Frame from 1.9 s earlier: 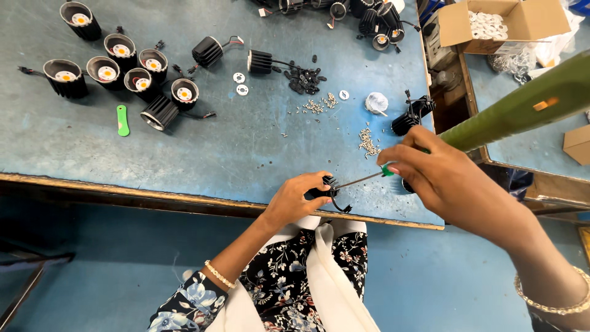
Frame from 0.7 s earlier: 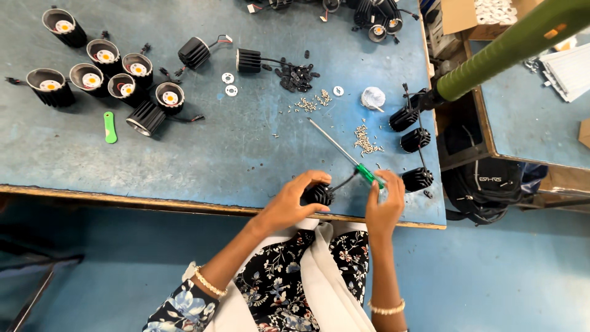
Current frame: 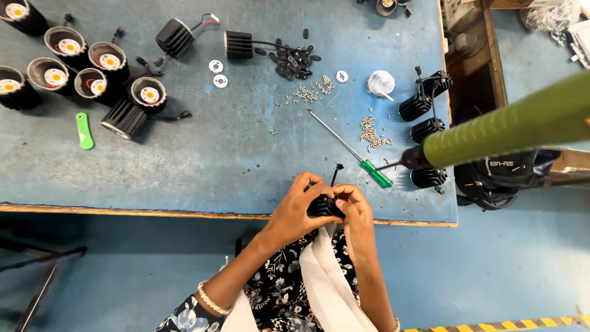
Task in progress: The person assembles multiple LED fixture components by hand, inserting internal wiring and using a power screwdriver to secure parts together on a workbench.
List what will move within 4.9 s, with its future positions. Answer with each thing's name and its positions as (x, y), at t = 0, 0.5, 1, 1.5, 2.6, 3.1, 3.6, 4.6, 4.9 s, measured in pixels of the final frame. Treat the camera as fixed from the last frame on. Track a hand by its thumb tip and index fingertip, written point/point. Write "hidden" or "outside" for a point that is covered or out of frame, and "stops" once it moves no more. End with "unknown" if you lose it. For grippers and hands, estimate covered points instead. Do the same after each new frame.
olive green electric screwdriver: (512, 127) (512, 127) (512, 127) (512, 127) (566, 188) (559, 179) (472, 135) (415, 114) (421, 114)
black finned LED housing with wire: (324, 207) (322, 204) (323, 201) (322, 198) (314, 203) (316, 203) (322, 204) (314, 199) (313, 199)
left hand: (337, 222)/(330, 195) (336, 220)/(331, 194) (287, 151)/(290, 148) (286, 95)/(281, 94) (332, 207)/(328, 186) (334, 200)/(327, 181) (316, 205)/(336, 185) (321, 215)/(321, 182) (321, 215)/(321, 184)
right hand: (339, 202)/(335, 193) (340, 202)/(337, 195) (339, 200)/(335, 192) (337, 193)/(331, 186) outside/(536, 167) outside/(538, 156) (500, 182)/(442, 124) (355, 124)/(376, 126) (364, 124)/(386, 124)

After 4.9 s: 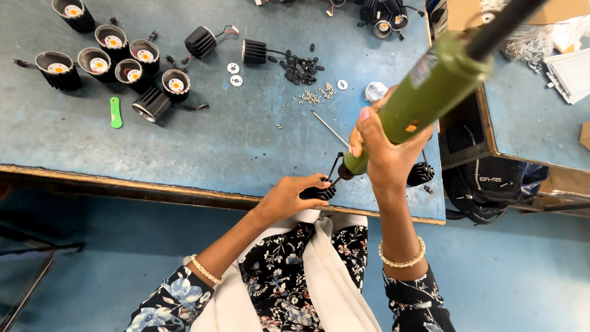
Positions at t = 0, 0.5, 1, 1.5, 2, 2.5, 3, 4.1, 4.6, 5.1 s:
olive green electric screwdriver: (410, 103) (418, 123) (493, 120) (447, 123) (448, 119) (449, 123) (454, 123) (421, 113) (467, 124) (461, 123)
right hand: (365, 106)/(382, 107) (372, 125)/(393, 117) (432, 127)/(451, 112) (399, 121)/(419, 113) (398, 121)/(416, 112) (401, 119)/(419, 117) (400, 115)/(412, 126) (370, 112)/(391, 109) (410, 115)/(428, 118) (406, 117)/(424, 118)

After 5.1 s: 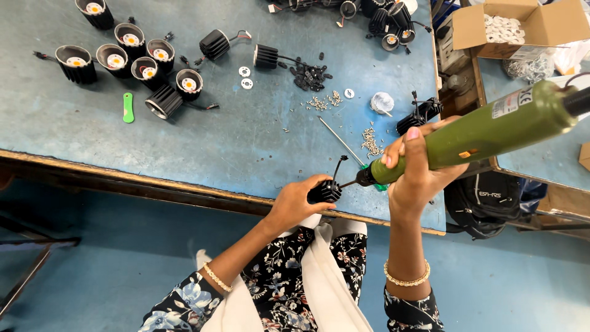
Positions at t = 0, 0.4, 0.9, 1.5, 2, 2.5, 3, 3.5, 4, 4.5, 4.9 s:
olive green electric screwdriver: (466, 136) (462, 138) (459, 141) (462, 136) (478, 149) (531, 153) outside stops
black finned LED housing with wire: (324, 192) (324, 192) (324, 192) (326, 191) (323, 193) (289, 161) (87, 109) (98, 70) (97, 91) (107, 82) (125, 76)
left hand: (334, 208)/(328, 178) (334, 207)/(329, 179) (334, 207)/(328, 178) (336, 205)/(329, 176) (336, 208)/(329, 179) (302, 166)/(295, 146) (113, 105)/(76, 89) (123, 85)/(73, 65) (94, 87)/(68, 82) (110, 89)/(79, 77) (85, 76)/(82, 82)
right hand: (413, 128)/(430, 130) (408, 141)/(434, 127) (401, 132)/(422, 139) (400, 135)/(424, 129) (426, 134)/(452, 125) (507, 124)/(524, 100) (364, 187)/(383, 179) (341, 171)/(346, 165) stops

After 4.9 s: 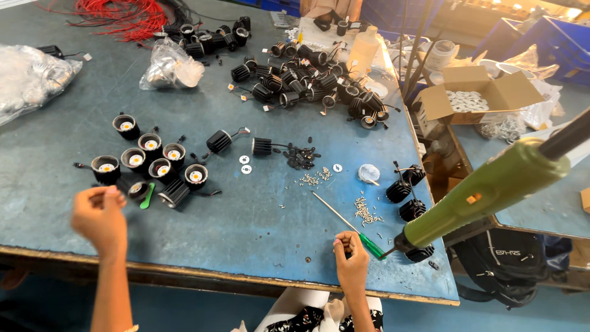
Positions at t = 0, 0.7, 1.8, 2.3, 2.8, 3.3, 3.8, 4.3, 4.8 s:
black LED housing with white connector: (289, 100) (289, 100) (291, 118) (321, 234) (328, 231) (304, 218) (296, 219) (289, 236) (289, 227)
left hand: (114, 188)/(111, 193) (264, 102)/(263, 102) (298, 110)/(288, 107) (315, 232)/(317, 227) (329, 242)/(333, 204) (307, 230)/(312, 214) (301, 230)/(303, 215) (296, 247)/(299, 229) (293, 238)/(295, 224)
right hand: (337, 240)/(337, 238) (337, 240)/(337, 239) (338, 235)/(338, 236) (330, 250)/(329, 231) (329, 251)/(333, 235) (304, 231)/(310, 216) (295, 234)/(299, 217) (292, 243)/(296, 231) (292, 244)/(295, 227)

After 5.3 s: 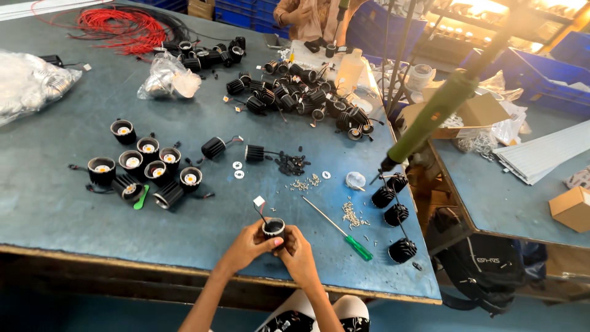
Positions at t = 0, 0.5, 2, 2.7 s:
black LED housing with white connector: (273, 231) (274, 227) (283, 223) (283, 223)
left hand: (279, 241)/(281, 228) (291, 234)/(287, 220) (296, 225)/(292, 220) (296, 225)/(291, 220)
right hand: (276, 248)/(277, 231) (280, 234)/(284, 220) (287, 235)/(292, 222) (286, 233)/(290, 223)

